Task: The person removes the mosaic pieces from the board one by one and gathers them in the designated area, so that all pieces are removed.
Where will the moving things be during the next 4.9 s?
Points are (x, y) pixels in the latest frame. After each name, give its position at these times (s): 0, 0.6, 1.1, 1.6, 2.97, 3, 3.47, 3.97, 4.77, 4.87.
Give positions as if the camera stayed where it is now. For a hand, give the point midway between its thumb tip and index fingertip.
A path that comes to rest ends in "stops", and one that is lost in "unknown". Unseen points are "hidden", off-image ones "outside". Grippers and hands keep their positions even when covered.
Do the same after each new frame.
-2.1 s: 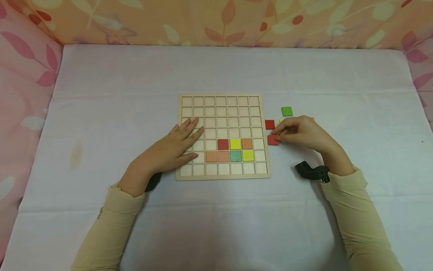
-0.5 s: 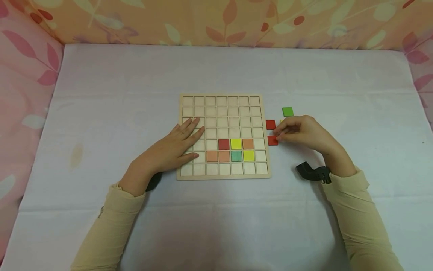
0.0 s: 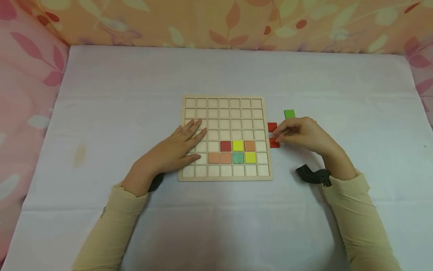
right hand: (275, 139) (254, 139) (240, 140) (230, 142) stops

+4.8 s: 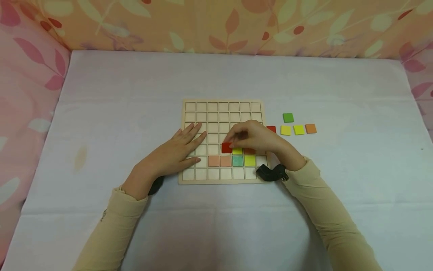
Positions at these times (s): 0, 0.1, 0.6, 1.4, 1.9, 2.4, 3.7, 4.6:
red square tile: (227, 148) (227, 147) (235, 147) (253, 145) (256, 144) (261, 143) (274, 142) (285, 142)
right hand: (227, 146) (227, 146) (236, 144) (254, 142) (258, 142) (262, 141) (276, 139) (288, 140)

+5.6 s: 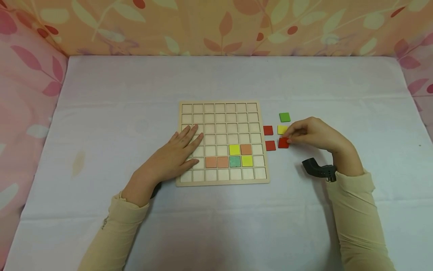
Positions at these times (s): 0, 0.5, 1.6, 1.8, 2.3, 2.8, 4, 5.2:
right hand: (287, 140) (287, 140) (265, 141) (262, 142) (254, 146) (245, 145) (236, 149) (237, 148)

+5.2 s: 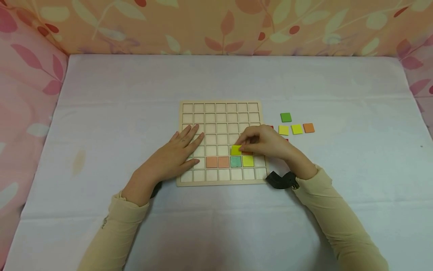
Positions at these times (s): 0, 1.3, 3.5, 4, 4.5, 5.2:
yellow square tile: (236, 151) (242, 147) (268, 146) (273, 146) (277, 145) (286, 144)
right hand: (238, 149) (245, 145) (270, 143) (274, 143) (279, 143) (287, 141)

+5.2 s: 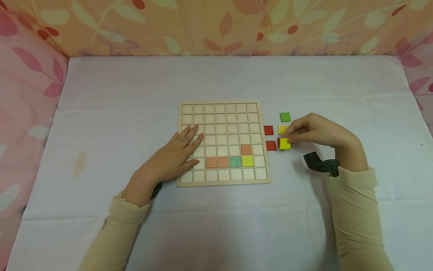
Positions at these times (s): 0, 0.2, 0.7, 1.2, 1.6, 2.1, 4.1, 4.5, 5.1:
yellow square tile: (285, 143) (287, 143) (294, 142) (298, 142) (299, 142) stops
right hand: (286, 141) (288, 141) (295, 139) (300, 138) (300, 139) (300, 138) (272, 140) (262, 143) (252, 144)

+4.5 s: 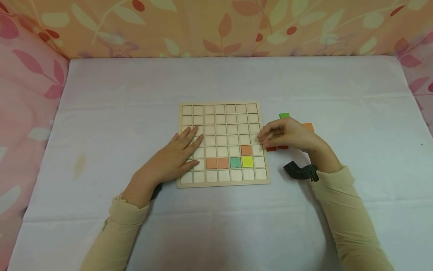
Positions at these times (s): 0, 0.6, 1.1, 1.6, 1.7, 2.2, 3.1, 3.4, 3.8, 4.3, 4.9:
orange square tile: (246, 151) (246, 151) (246, 151) (246, 151) (246, 151) (246, 151) (246, 151) (251, 150) (256, 151) (261, 150) (266, 150)
right hand: (261, 143) (252, 144) (251, 144) (247, 149) (247, 150) (248, 150) (247, 149) (251, 148) (257, 148) (262, 148) (267, 147)

